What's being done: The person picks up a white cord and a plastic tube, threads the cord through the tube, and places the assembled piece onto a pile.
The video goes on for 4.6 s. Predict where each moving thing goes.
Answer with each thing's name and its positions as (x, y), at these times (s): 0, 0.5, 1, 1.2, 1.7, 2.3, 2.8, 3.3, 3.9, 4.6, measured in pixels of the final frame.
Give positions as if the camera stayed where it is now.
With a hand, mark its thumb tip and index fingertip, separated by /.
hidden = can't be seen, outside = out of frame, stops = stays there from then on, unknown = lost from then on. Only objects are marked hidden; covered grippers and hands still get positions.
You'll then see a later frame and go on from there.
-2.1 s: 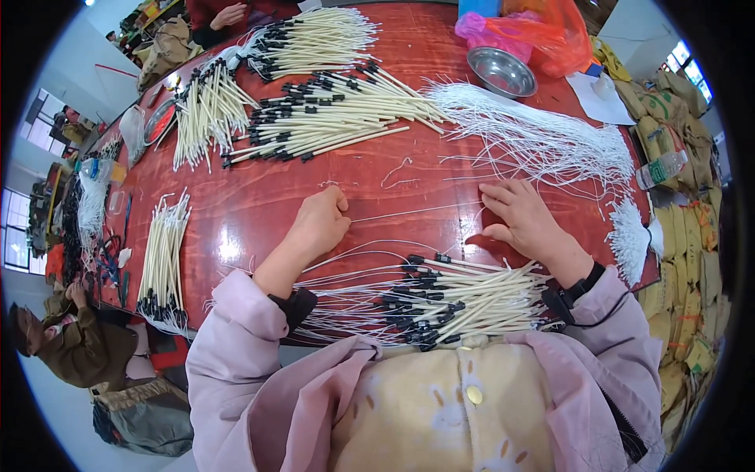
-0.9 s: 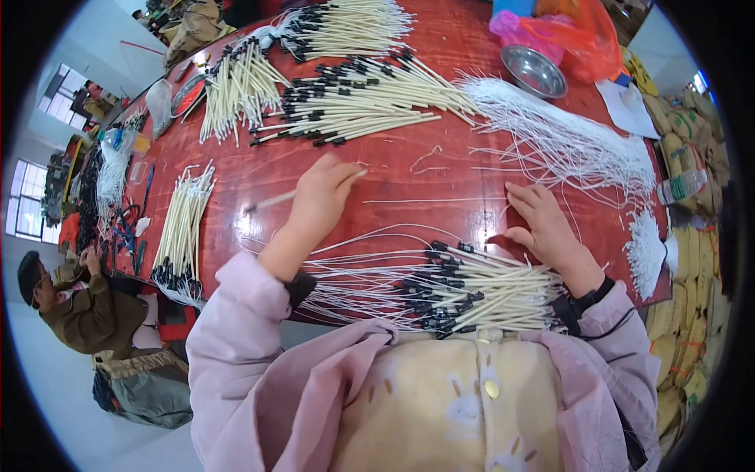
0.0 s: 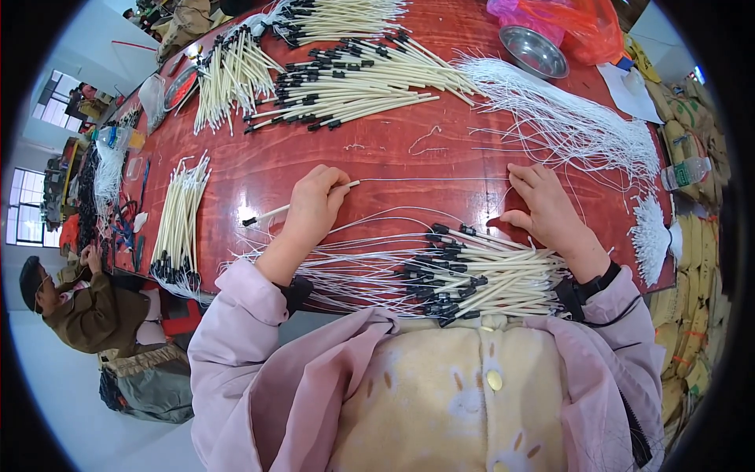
cream plastic tube with black tip: (301, 202) (311, 192) (406, 181) (418, 177) (408, 186) (514, 242) (504, 242) stops
thin white cord: (436, 179) (440, 177) (438, 182) (448, 179) (428, 184) (355, 229) hidden hidden hidden hidden
thin white cord: hidden hidden hidden hidden hidden (521, 185) (521, 185) (521, 179) (485, 184) (457, 186)
left hand: (345, 187)/(344, 181) (359, 179)/(357, 175) (457, 216)/(459, 198) (376, 186)/(370, 161) (358, 186)/(359, 184) (176, 219)/(179, 218) (470, 216)/(462, 200) (457, 182)/(455, 178) (418, 183)/(417, 180) (399, 121)/(395, 114)
right hand: (505, 220)/(514, 175) (507, 220)/(514, 175) (497, 206)/(496, 156) (496, 191)/(492, 146) (458, 186)/(460, 182) (546, 250)/(556, 245) (538, 246)/(539, 212) (542, 223)/(540, 188) (515, 225)/(513, 178) (518, 231)/(520, 185)

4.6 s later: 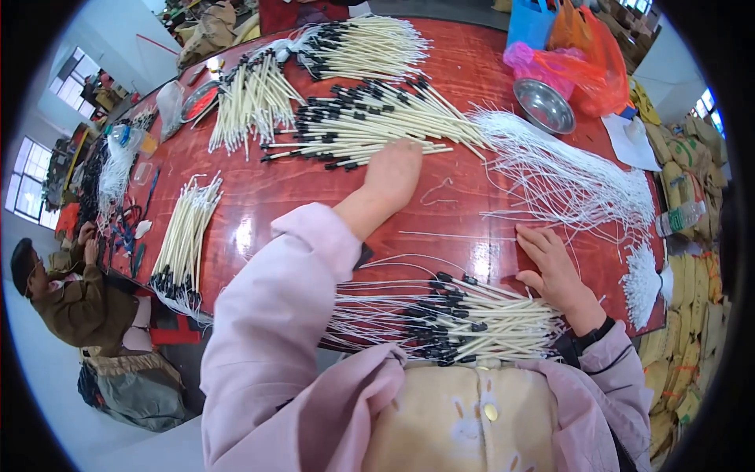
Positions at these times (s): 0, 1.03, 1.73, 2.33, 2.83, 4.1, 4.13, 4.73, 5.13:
cream plastic tube with black tip: (395, 155) (325, 238) (337, 237) (427, 227) (430, 229) (503, 286) stops
thin white cord: hidden hidden hidden hidden hidden (529, 243) (527, 241) (497, 245) (480, 239)
left hand: (412, 168)/(409, 161) (343, 233)/(347, 228) (355, 236)/(360, 230) (459, 238)/(459, 235) (378, 233)/(378, 208) (461, 245)/(457, 228) (473, 243)/(469, 230) (422, 252)/(423, 244) (407, 229)/(403, 222)
right hand: (516, 281)/(521, 237) (515, 273)/(520, 236) (509, 277)/(520, 235) (488, 290)/(492, 234) (488, 258)/(485, 226) (541, 304)/(546, 274) (540, 298)/(544, 268) (532, 258)/(531, 225) (528, 279)/(530, 237)

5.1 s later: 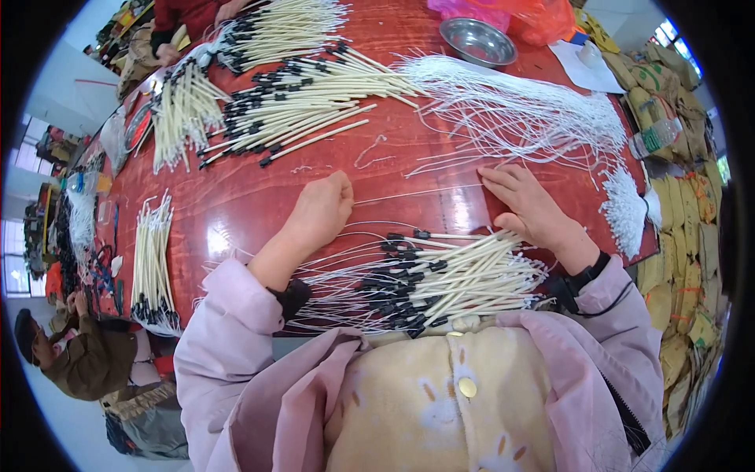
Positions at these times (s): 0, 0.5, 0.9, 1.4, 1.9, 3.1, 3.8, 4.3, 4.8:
thin white cord: (425, 192) (412, 199) (414, 196) (410, 197) (412, 196) (400, 196) (326, 249) hidden hidden
cream plastic tube with black tip: (315, 139) (317, 142) (286, 180) (280, 235) (286, 230) (380, 197) (466, 235) stops
thin white cord: hidden hidden hidden hidden hidden hidden (467, 157) (466, 157) (433, 198)
left hand: (350, 199)/(345, 192) (343, 132)/(340, 123) (309, 170)/(310, 163) (301, 226)/(300, 219) (309, 223)/(308, 215) (315, 208)/(310, 208) (167, 270)/(166, 260) (401, 176)/(395, 168) (359, 227)/(358, 221)
right hand: (491, 225)/(486, 179) (494, 225)/(489, 183) (494, 220)/(488, 181) (489, 226)/(487, 182) (487, 228)/(488, 181) (443, 194)/(445, 191) (533, 255)/(536, 246) (500, 235)/(498, 204) (496, 207)/(486, 169)

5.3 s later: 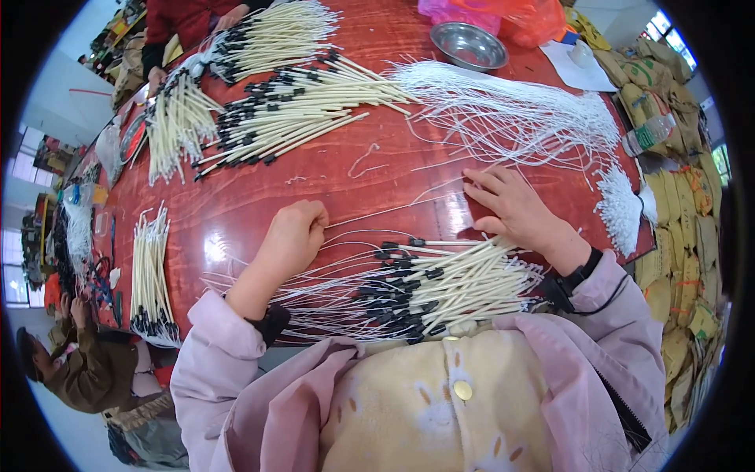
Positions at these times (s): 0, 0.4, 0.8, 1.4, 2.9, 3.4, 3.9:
thin white cord: (401, 206) (397, 207) (395, 210) (393, 207) (415, 207) (401, 207) (358, 220)
cream plastic tube with black tip: (316, 133) (316, 133) (319, 138) (252, 251) (392, 208) (380, 208) (407, 198)
left hand: (319, 227)/(323, 219) (324, 175)/(319, 164) (343, 127)/(345, 122) (279, 238)/(277, 234) (386, 196)/(390, 189) (332, 213)/(326, 195) (243, 236)/(240, 230)
right hand: (475, 228)/(467, 186) (477, 236)/(473, 191) (477, 234)/(474, 193) (476, 232)/(473, 191) (461, 231)/(456, 173) (423, 209)/(416, 191) (452, 195)/(452, 184)

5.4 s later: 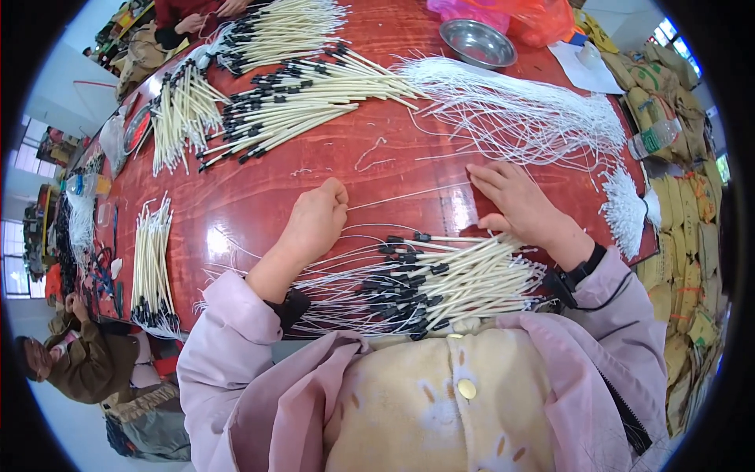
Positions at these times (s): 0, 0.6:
left hand: (347, 205)/(340, 203) (327, 128)/(327, 119)

